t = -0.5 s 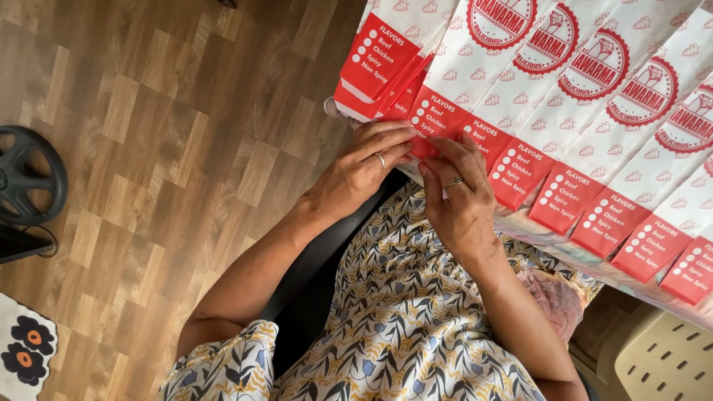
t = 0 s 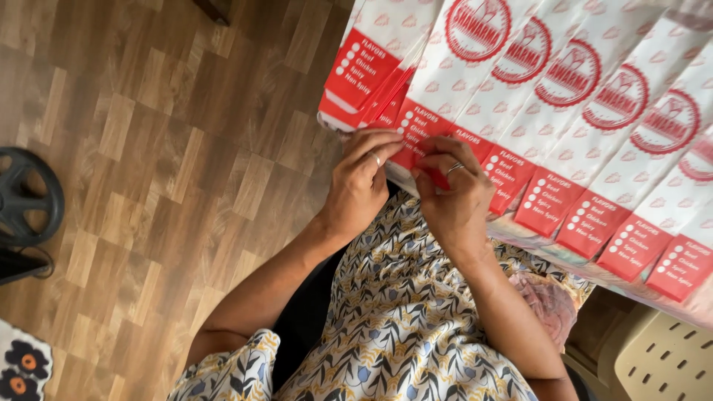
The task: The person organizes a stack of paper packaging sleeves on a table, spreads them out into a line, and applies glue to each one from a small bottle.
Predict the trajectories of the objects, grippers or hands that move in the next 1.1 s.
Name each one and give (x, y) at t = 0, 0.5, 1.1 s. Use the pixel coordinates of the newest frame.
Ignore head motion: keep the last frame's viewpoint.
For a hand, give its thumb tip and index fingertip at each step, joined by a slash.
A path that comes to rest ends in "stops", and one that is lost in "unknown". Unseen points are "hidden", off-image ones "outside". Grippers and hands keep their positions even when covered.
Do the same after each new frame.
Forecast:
red and white shawarma paper sleeve: (460, 62) (472, 59) (500, 65)
left hand: (389, 151)/(403, 148) (395, 154)/(415, 145) (495, 181)/(519, 177)
right hand: (415, 168)/(419, 166) (419, 167)/(415, 160) outside

